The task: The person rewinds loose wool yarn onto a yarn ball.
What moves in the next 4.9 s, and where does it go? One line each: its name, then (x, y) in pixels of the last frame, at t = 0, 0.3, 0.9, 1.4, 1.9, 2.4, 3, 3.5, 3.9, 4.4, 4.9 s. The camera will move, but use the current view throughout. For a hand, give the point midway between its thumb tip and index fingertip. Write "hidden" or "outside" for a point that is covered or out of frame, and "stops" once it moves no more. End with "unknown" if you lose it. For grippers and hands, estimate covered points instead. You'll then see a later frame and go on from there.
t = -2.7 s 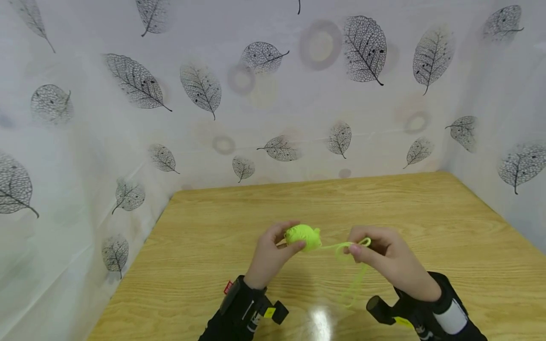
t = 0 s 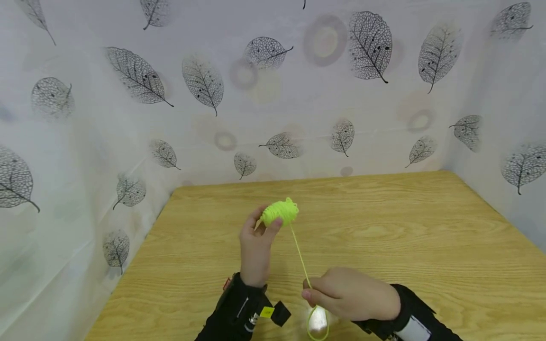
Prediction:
neon yellow yarn ball with loose end: (280, 212) (304, 237) (323, 272) (315, 262) (296, 225) (289, 217) (291, 224) (308, 248) (318, 267) (300, 236) (289, 215)
left hand: (276, 212) (305, 231) (323, 263) (308, 250) (288, 219) (283, 215) (290, 221) (309, 243) (315, 258) (292, 230) (282, 214)
right hand: (308, 300) (318, 292) (338, 242) (326, 239) (310, 250) (304, 274) (319, 279) (351, 242) (361, 219) (332, 228) (307, 263)

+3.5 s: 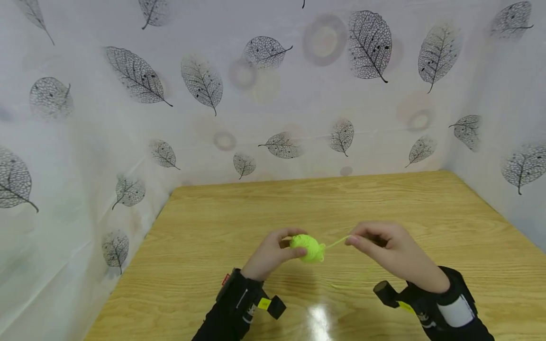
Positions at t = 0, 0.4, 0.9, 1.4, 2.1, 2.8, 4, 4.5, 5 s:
neon yellow yarn ball with loose end: (307, 248) (317, 268) (299, 236) (288, 215) (304, 240) (317, 268) (290, 221) (313, 259) (320, 265)
left hand: (308, 244) (314, 259) (290, 230) (281, 214) (306, 237) (312, 258) (289, 219) (316, 253) (315, 256)
right hand: (350, 242) (360, 219) (331, 228) (306, 263) (322, 270) (343, 231) (305, 269) (329, 260) (330, 245)

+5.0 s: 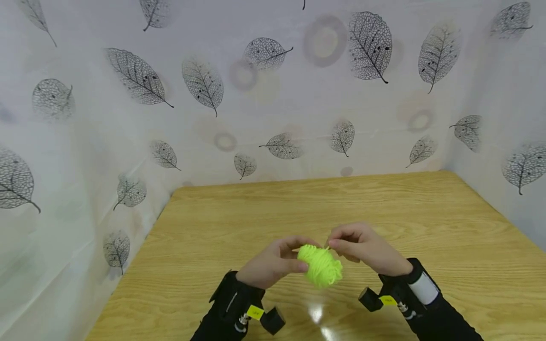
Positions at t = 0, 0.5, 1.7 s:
neon yellow yarn ball with loose end: (321, 265) (309, 234) hidden
left hand: (316, 256) (300, 230) unknown
right hand: (331, 245) (319, 232) unknown

